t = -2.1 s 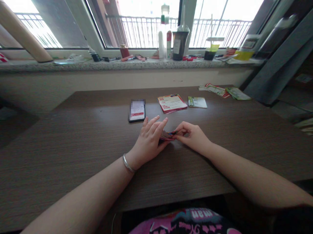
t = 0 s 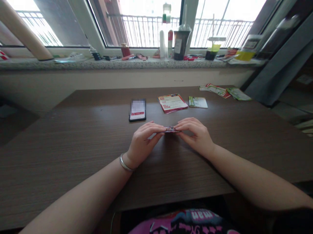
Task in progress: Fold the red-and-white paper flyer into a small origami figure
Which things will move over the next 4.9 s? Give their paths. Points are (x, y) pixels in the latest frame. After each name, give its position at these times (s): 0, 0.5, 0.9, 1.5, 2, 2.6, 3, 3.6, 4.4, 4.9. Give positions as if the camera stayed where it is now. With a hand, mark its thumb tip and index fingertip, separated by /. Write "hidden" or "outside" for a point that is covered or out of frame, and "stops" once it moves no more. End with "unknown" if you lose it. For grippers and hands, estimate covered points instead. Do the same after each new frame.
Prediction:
left hand: (164, 134)/(166, 132) (166, 135)/(167, 131) (165, 134)/(167, 131) (165, 133)/(167, 131) (166, 134)/(168, 133) (168, 137)/(169, 136) (168, 137)/(168, 138) (169, 138)/(169, 140) (168, 140)/(167, 142) (169, 139)/(166, 142)
right hand: (177, 134)/(175, 132) (177, 133)/(176, 133) (177, 134)/(175, 132) (178, 133)/(177, 132) (178, 133)/(178, 136) (176, 136)/(175, 137) (174, 137)/(173, 138) (174, 136)/(172, 138) (175, 134)/(174, 135) (175, 134)/(175, 135)

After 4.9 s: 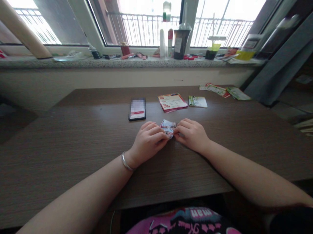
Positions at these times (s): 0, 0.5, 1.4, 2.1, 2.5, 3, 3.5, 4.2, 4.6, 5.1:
red-and-white paper flyer: (168, 128) (169, 125) (168, 123) (166, 123) (166, 127) (164, 124) (163, 124) (163, 131) stops
left hand: (169, 138)/(166, 141) (160, 133)/(161, 132) (162, 134)/(164, 133) (165, 134)/(165, 131) (165, 136)/(167, 136) (166, 141)/(168, 144) (164, 140)/(167, 133) (166, 146)/(168, 148) (167, 148)/(174, 143) (168, 152)/(173, 142)
right hand: (175, 133)/(175, 134) (178, 130)/(178, 131) (171, 139)/(171, 131) (172, 136)/(171, 135) (176, 132)/(177, 130) (183, 124)/(183, 117) (179, 129)/(181, 128) (178, 129)/(178, 123) (179, 130)/(177, 124) (178, 128)/(173, 125)

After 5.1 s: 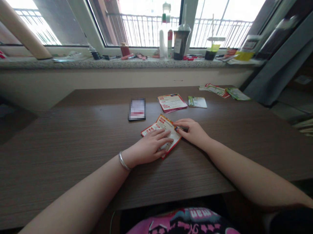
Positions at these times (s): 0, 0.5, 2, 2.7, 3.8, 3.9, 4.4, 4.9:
left hand: (167, 153)/(173, 142) (168, 152)/(167, 147) (164, 150)/(167, 149) (165, 150)/(173, 148) (167, 157)/(175, 146) (168, 157)/(175, 147) (170, 157)/(174, 140) (169, 158)/(175, 144)
right hand: (177, 129)/(172, 126) (179, 130)/(172, 130) (175, 145)/(171, 143) (175, 135)/(174, 136) (177, 131)/(177, 130) (177, 131)/(177, 130) (177, 131)/(176, 131) (175, 133)/(175, 133)

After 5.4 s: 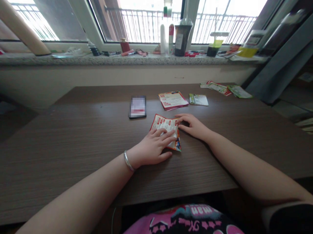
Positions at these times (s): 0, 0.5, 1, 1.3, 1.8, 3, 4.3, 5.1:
left hand: (171, 154)/(177, 140) (173, 153)/(180, 137) (170, 155)/(179, 141) (172, 154)/(179, 139) (168, 147)/(167, 128) (169, 142)/(160, 112) (165, 132)/(165, 119) (166, 132)/(169, 129)
right hand: (178, 126)/(176, 124) (178, 124)/(177, 123) (180, 123)/(179, 123) (181, 123)/(179, 124) (182, 121)/(185, 116) (177, 129)/(175, 128) (177, 134)/(172, 127) (174, 130)/(173, 130)

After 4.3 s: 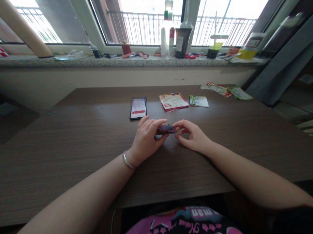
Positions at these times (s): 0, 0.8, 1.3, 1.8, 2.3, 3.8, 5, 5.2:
left hand: (166, 133)/(166, 122) (166, 133)/(170, 131) (169, 136)/(170, 131) (169, 134)/(170, 134) (168, 135)/(169, 134) (167, 135)/(169, 133) (169, 137)/(169, 138) (169, 138)/(169, 139)
right hand: (177, 136)/(172, 129) (175, 132)/(174, 132) (174, 133)/(173, 132) (175, 132)/(174, 133) (175, 134)/(174, 132) (176, 133)/(177, 132) (175, 137)/(173, 137) (175, 135)/(173, 137)

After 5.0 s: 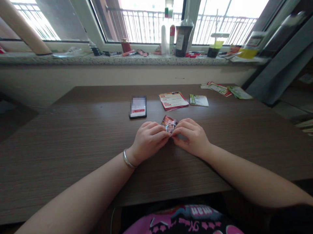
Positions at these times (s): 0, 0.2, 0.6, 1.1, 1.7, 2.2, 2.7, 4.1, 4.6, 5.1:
red-and-white paper flyer: (169, 125) (167, 126) (167, 126) (167, 125) (166, 125) (167, 124) (170, 122) (170, 119) (171, 121) (168, 123)
left hand: (169, 136)/(169, 137) (169, 137)/(169, 138) (169, 137)/(168, 139) (169, 138)/(169, 137) (168, 136)/(167, 138) (168, 136)/(167, 136) (160, 130)/(163, 130) (158, 127)/(163, 122) (162, 130)/(167, 127) (162, 134)/(166, 131)
right hand: (174, 136)/(172, 137) (175, 134)/(172, 136) (175, 134)/(173, 136) (174, 136)/(173, 136) (174, 133)/(174, 134) (174, 132)/(174, 134) (178, 130)/(179, 131) (178, 129)/(174, 126) (177, 131)/(175, 130) (175, 137)/(173, 137)

